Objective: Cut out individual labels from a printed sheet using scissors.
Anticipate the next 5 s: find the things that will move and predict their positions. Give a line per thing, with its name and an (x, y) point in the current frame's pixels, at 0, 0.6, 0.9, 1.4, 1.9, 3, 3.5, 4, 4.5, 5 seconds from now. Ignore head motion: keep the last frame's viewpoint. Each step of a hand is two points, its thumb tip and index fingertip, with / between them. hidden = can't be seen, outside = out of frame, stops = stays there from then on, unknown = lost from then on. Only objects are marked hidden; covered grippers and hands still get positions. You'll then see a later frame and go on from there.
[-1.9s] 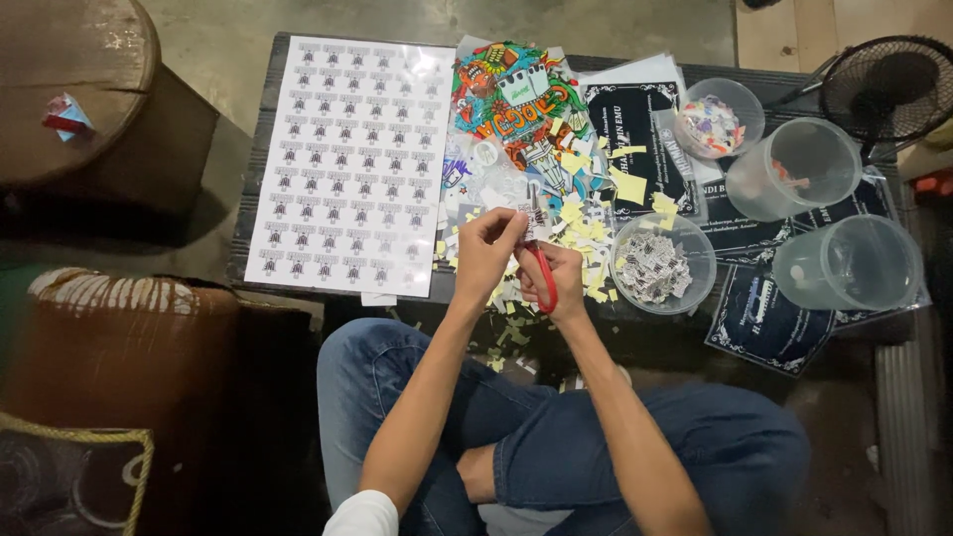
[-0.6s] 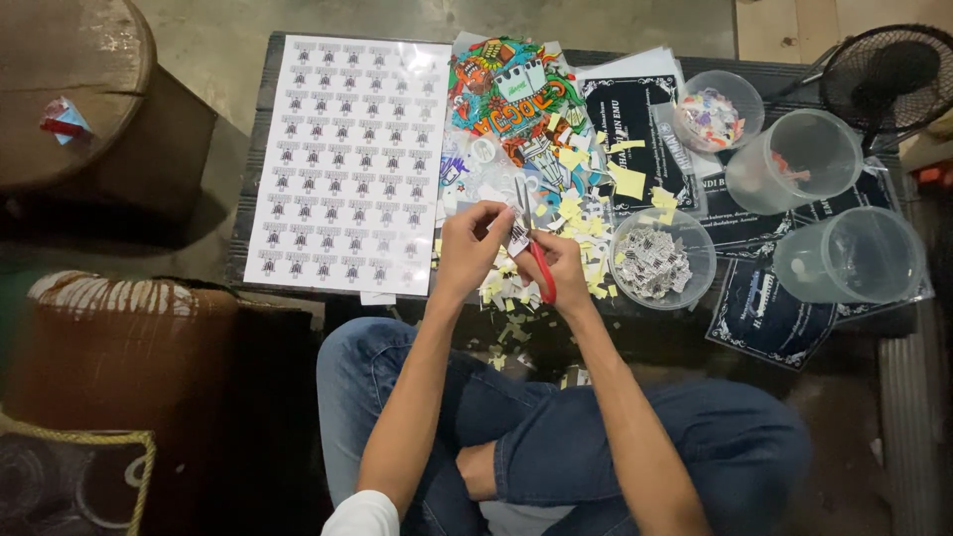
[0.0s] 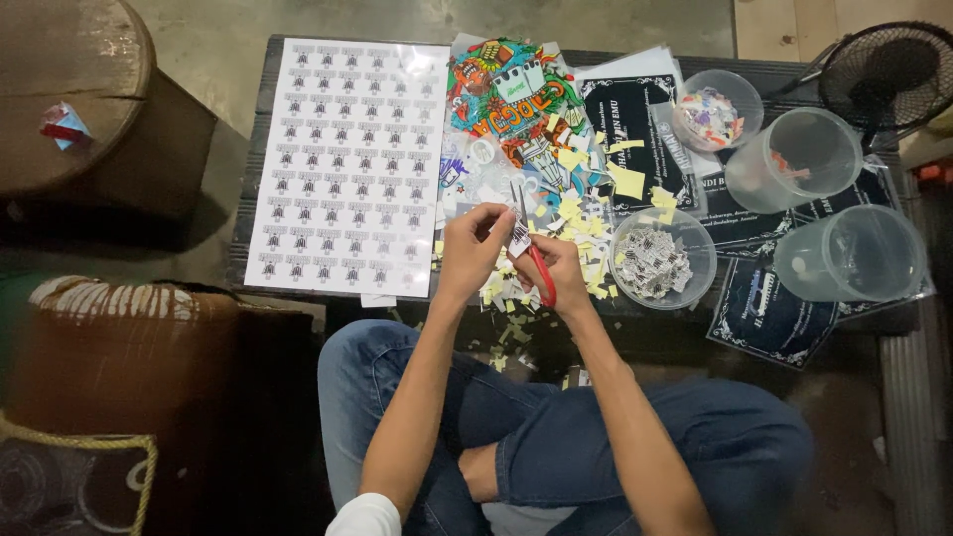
red-handled scissors: (533, 250) (538, 249) (532, 249) (532, 248) (538, 247) (558, 243) (577, 227) (531, 247) stops
small printed paper label: (518, 240) (528, 237) (508, 228) (499, 215) (513, 223) (509, 215) (519, 226) (491, 210) stops
left hand: (511, 215)/(515, 218) (514, 213)/(520, 220) (507, 208)/(512, 214) (505, 212)/(507, 220) (521, 212)/(525, 225) (520, 218)/(516, 223) (542, 225)/(533, 228) (509, 208)/(509, 228) (509, 212)/(511, 229) (515, 210)/(519, 228)
right hand: (511, 256)/(513, 258) (512, 253)/(525, 270) (509, 253)/(525, 272) (511, 251)/(523, 270) (516, 248)/(528, 269) (531, 229)/(531, 261) (542, 226)/(552, 214) (502, 256)/(509, 244) (509, 253)/(511, 246) (509, 252)/(513, 249)

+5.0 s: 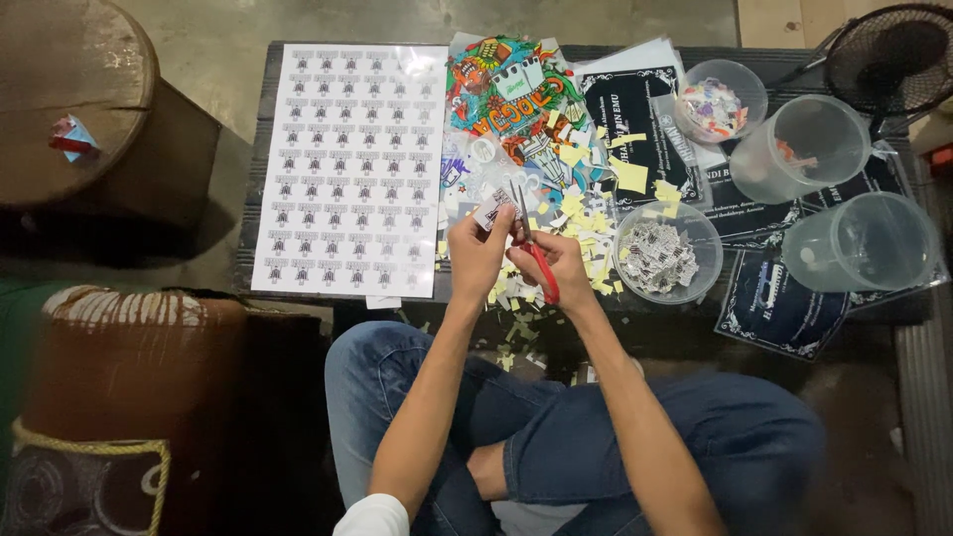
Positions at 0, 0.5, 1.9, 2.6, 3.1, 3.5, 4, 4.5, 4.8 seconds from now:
left hand: (512, 208)/(517, 227) (511, 209)/(514, 225) (504, 209)/(501, 237) (504, 215)/(500, 240) (515, 214)/(510, 239) (511, 218)/(505, 241) (521, 217)/(513, 240) (519, 223)/(511, 245) (515, 227)/(507, 247)
right hand: (509, 251)/(513, 247) (512, 246)/(519, 261) (506, 253)/(520, 269) (506, 251)/(517, 264) (506, 245)/(520, 266) (506, 247)/(523, 269) stops

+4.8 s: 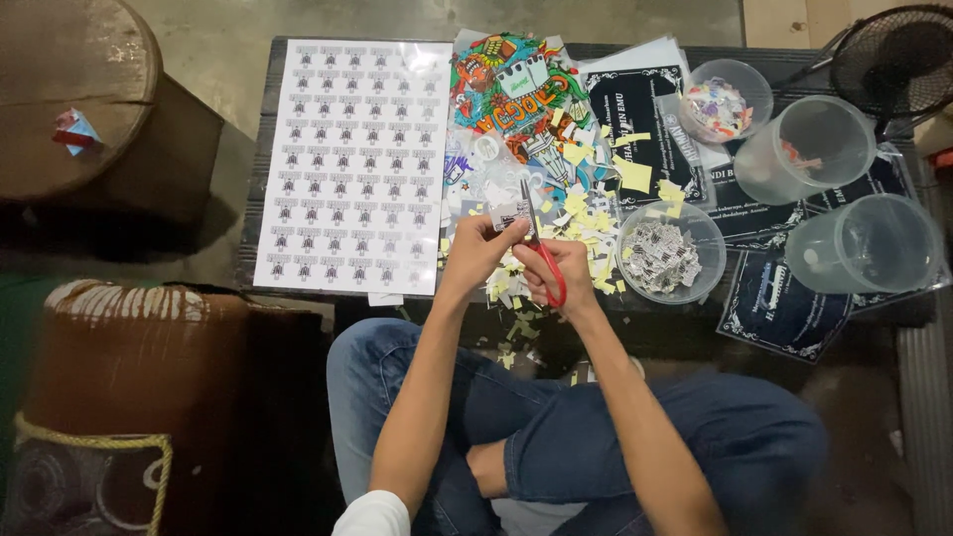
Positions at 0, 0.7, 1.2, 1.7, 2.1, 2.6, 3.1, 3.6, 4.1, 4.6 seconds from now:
red-handled scissors: (541, 249) (573, 227) (562, 271) (574, 256) (578, 243) (556, 253) (574, 241) (525, 267) stops
small printed paper label: (509, 216) (531, 231) (543, 265) (540, 248) (542, 231) (515, 222) (527, 236) (496, 223) stops
left hand: (520, 226)/(511, 246) (531, 230)/(523, 246) (541, 262)/(532, 279) (540, 264)/(536, 256) (536, 236)/(537, 241) (522, 235)/(523, 245) (534, 249)/(531, 255) (508, 235)/(510, 253) (504, 235)/(507, 253) (513, 235)/(512, 254)
right hand: (515, 246)/(533, 268) (541, 234)/(553, 217) (543, 280)/(557, 249) (548, 263)/(561, 244) (546, 246)/(561, 229) (527, 257)/(539, 244) (539, 249)/(552, 233) (500, 279)/(505, 270) (499, 277)/(510, 284) (505, 268)/(518, 284)

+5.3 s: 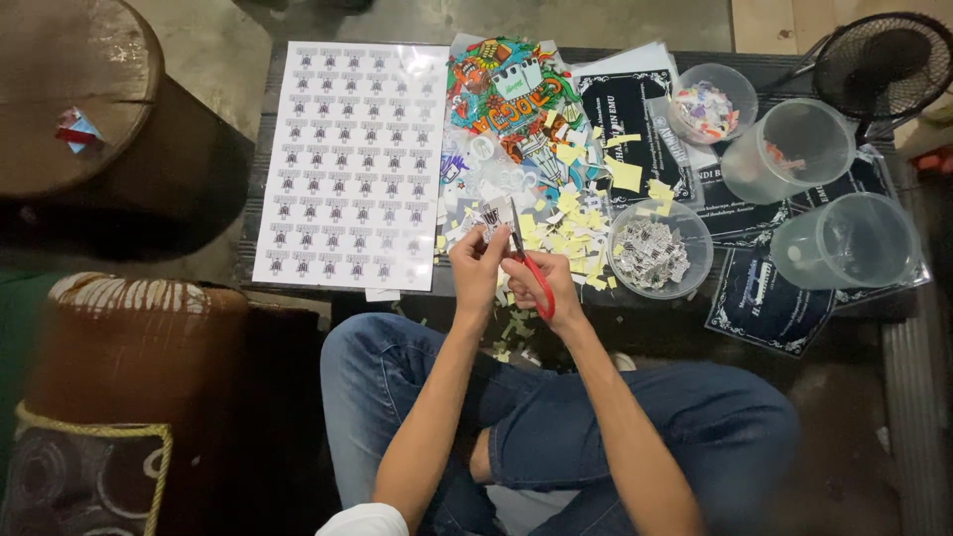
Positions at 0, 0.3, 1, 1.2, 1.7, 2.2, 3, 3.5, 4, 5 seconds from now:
left hand: (505, 229)/(503, 251) (505, 228)/(502, 250) (508, 229)/(504, 251) (509, 228)/(505, 251) (488, 218)/(495, 239) (487, 219)/(494, 242) (490, 226)/(488, 248) (488, 221)/(492, 242) (509, 229)/(508, 251) (507, 223)/(515, 232)

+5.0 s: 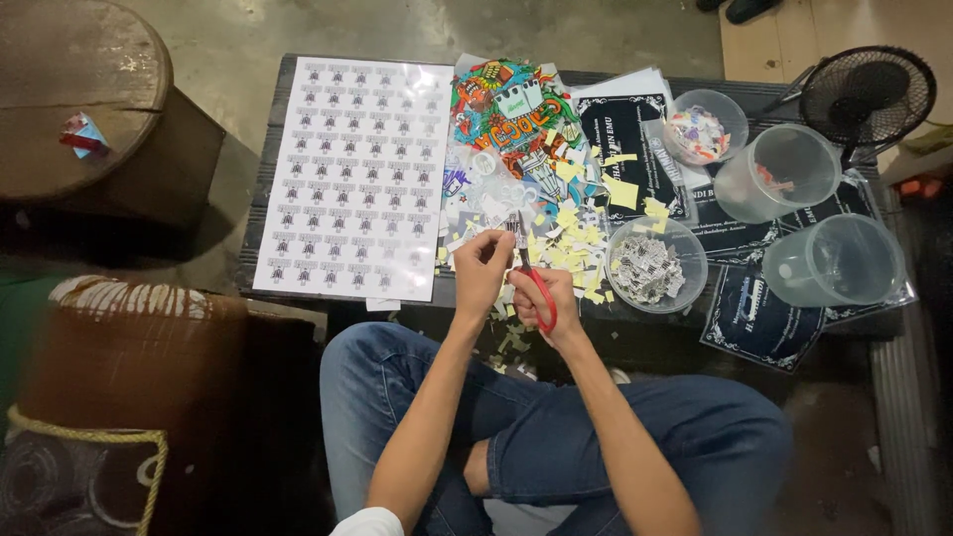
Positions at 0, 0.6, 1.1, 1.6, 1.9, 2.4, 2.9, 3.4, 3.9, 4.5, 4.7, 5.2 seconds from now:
red-handled scissors: (530, 274) (528, 274) (533, 272) (533, 271) (526, 272) (526, 275) (528, 271) (549, 264) (552, 258) (560, 253) stops
small printed paper label: (511, 226) (506, 225) (514, 230) (517, 232) (506, 226) (507, 229) (516, 245) (501, 239) (515, 265) (514, 256) stops
left hand: (510, 234)/(518, 243) (507, 235)/(512, 245) (514, 238)/(516, 249) (517, 238)/(520, 249) (504, 233)/(510, 244) (507, 237)/(510, 243) (512, 237)/(515, 241) (500, 234)/(505, 241) (517, 267)/(517, 274) (525, 261)/(521, 258) (523, 256)/(519, 261) (525, 253)/(527, 268)
right hand: (510, 270)/(526, 290) (506, 272)/(523, 291) (509, 270)/(526, 288) (511, 268)/(530, 290) (507, 272)/(526, 292) (505, 273)/(526, 293) (507, 268)/(526, 291) (524, 250)/(525, 279) (523, 264)/(536, 247) (536, 256)/(545, 244) stops

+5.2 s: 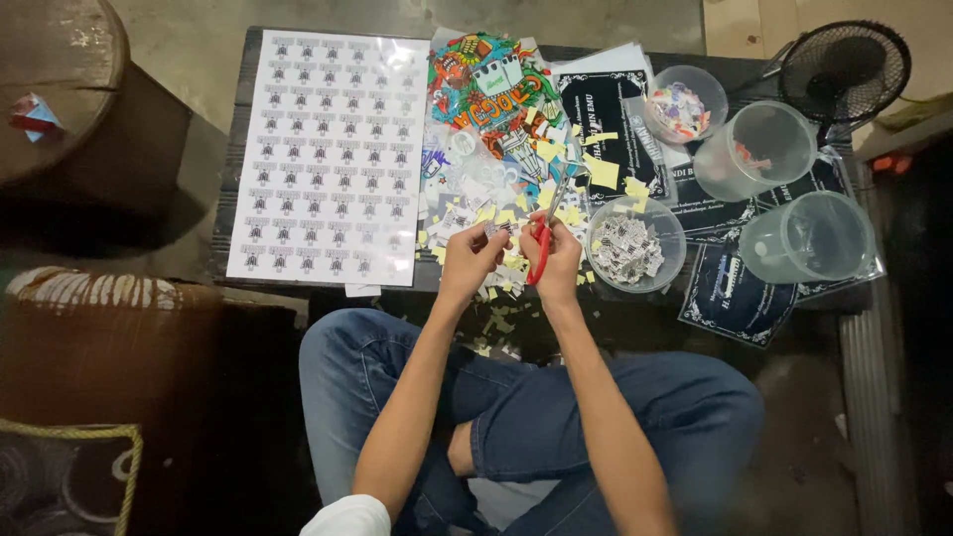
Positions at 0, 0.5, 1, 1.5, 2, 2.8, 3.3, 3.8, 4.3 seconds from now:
red-handled scissors: (545, 229) (546, 226) (507, 251) (506, 247) (508, 249) (510, 247) (505, 248) (510, 247) (513, 248)
small printed paper label: (496, 231) (495, 230) (474, 215) (476, 217) (483, 218) (482, 220) (481, 227) (498, 237) (506, 235)
left hand: (506, 233)/(508, 248) (508, 233)/(507, 246) (483, 215)/(489, 224) (489, 220)/(491, 235) (489, 225)/(490, 239) (492, 222)/(494, 237) (488, 215)/(493, 221) (493, 217)/(495, 219) (498, 221)/(501, 226)
right hand: (520, 235)/(530, 220) (520, 234)/(530, 218) (479, 257)/(489, 244) (480, 258)/(486, 254) (484, 254)/(498, 266) (486, 250)/(503, 268) (482, 256)/(497, 268) (488, 251)/(507, 268) (491, 250)/(509, 265)

